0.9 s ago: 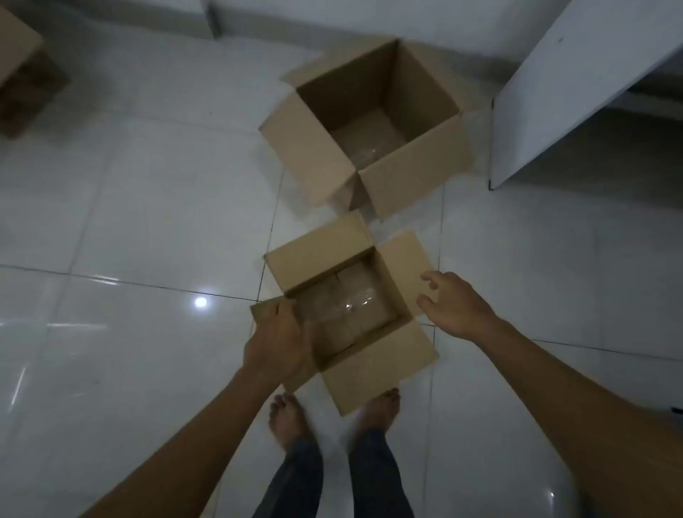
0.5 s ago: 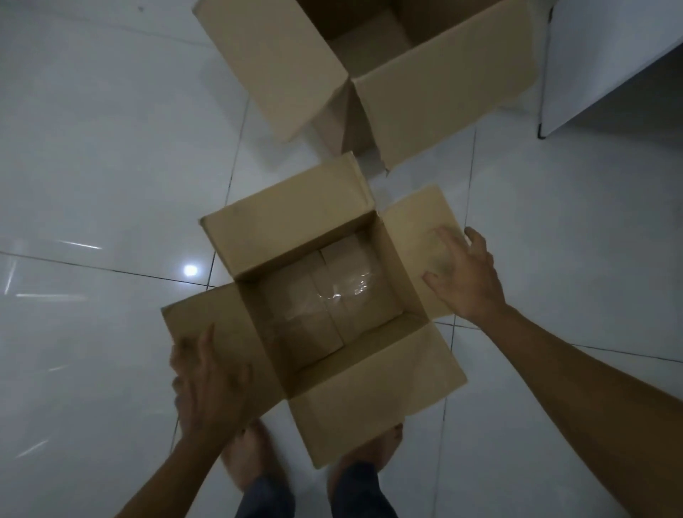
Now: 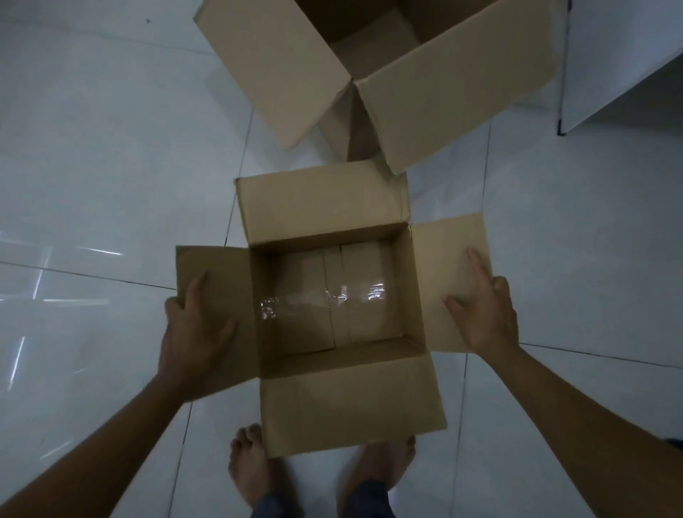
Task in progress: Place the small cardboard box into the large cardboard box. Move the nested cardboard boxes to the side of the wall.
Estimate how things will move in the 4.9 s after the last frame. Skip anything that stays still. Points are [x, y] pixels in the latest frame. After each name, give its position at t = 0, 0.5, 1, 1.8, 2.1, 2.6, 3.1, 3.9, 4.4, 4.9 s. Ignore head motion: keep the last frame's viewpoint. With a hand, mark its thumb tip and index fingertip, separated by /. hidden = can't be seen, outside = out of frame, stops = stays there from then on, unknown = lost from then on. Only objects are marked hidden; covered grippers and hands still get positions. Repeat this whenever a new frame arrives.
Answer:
small cardboard box: [336, 301] [341, 303] [342, 309] [342, 309] [342, 309] [342, 309] [342, 309] [342, 309] [339, 311] [336, 334]
large cardboard box: [382, 41] [382, 41] [382, 41] [391, 44] [379, 36] [369, 19] [372, 16] [366, 6] stops
left hand: [239, 320]/[200, 271] [239, 307]/[215, 239] [224, 286]/[188, 226] [375, 77]/[363, 42] [342, 72]/[326, 62] [330, 52]/[265, 1] [306, 46]/outside [233, 246]/[192, 191] [235, 283]/[208, 228] [195, 300]/[171, 216]
right hand: [446, 293]/[474, 247] [450, 320]/[489, 280] [475, 297]/[518, 251] [442, 56]/[448, 4] [418, 48]/[426, 21] [440, 36]/[481, 1] [414, 57]/[471, 26] [457, 259]/[492, 233] [457, 311]/[470, 280] [488, 326]/[498, 274]

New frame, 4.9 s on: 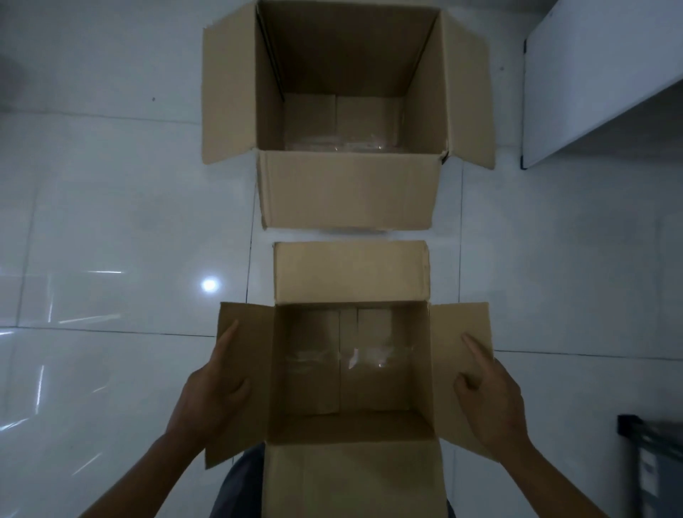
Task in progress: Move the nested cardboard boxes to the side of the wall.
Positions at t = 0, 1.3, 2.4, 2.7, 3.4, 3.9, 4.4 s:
small cardboard box: [351, 370] [356, 80] [343, 129] [340, 126] [368, 86] [409, 51] [431, 48]
large cardboard box: [350, 96] [350, 96] [350, 96] [350, 97] [379, 55] [428, 16] [455, 14]
left hand: [252, 375]/[231, 322] outside [290, 86]/[256, 39] [293, 138]/[257, 72] [305, 103]/[296, 12] [368, 58]/outside [400, 55]/outside
right hand: [462, 374]/[467, 333] outside [400, 102]/[430, 67] [389, 145]/[426, 81] [418, 102]/[462, 39] [480, 50]/outside [512, 51]/outside

